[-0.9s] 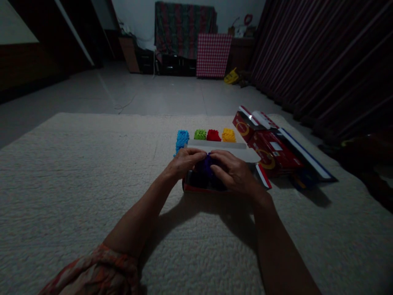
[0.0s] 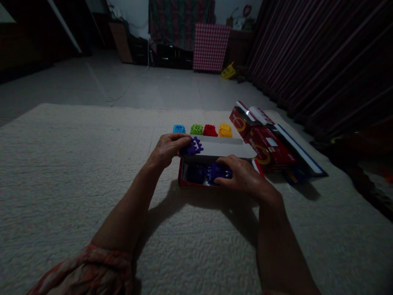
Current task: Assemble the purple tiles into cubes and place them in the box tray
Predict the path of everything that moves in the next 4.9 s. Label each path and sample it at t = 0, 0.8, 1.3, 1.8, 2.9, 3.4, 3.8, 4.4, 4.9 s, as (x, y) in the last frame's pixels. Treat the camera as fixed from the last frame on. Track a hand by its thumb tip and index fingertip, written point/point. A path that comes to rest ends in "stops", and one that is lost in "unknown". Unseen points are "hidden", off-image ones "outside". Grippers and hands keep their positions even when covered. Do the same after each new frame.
purple interlocking tile: (193, 146) (203, 159) (206, 164) (240, 171) (239, 174) hidden hidden hidden (238, 174)
purple interlocking tile: (190, 147) (197, 160) (197, 164) (178, 147) (187, 153) (198, 166) (198, 169) (197, 173) (197, 173)
left hand: (192, 139)/(193, 139) (203, 150)/(201, 150) (207, 151)/(206, 154) (184, 140)/(185, 139) (191, 146)/(194, 145) (201, 157)/(205, 149) (182, 140)/(184, 136) (180, 142)/(181, 141) (177, 146)/(178, 144)
right hand: (219, 177)/(215, 166) (211, 168)/(209, 152) (208, 170)/(207, 158) (245, 176)/(242, 163) (230, 168)/(228, 156) (199, 172)/(197, 160) (199, 176)/(199, 166) (223, 161)/(222, 157) (247, 170)/(245, 173)

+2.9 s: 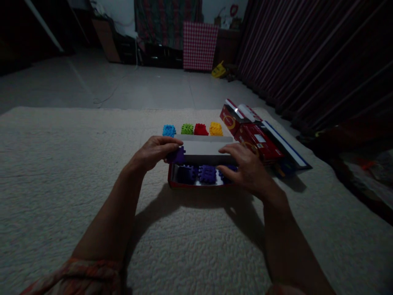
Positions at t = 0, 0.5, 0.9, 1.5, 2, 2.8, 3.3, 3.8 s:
purple interlocking tile: (176, 154) (187, 167) (188, 170) stops
left hand: (179, 146)/(183, 145) (190, 157)/(194, 149) (170, 141)/(173, 137) (169, 143)/(170, 142) (166, 147)/(167, 145) stops
right hand: (220, 166)/(217, 154) (189, 173)/(186, 161) (189, 177)/(189, 167) (212, 160)/(211, 156) (238, 168)/(235, 170) (219, 167)/(218, 166) (187, 180)/(187, 170) (189, 177)/(189, 167)

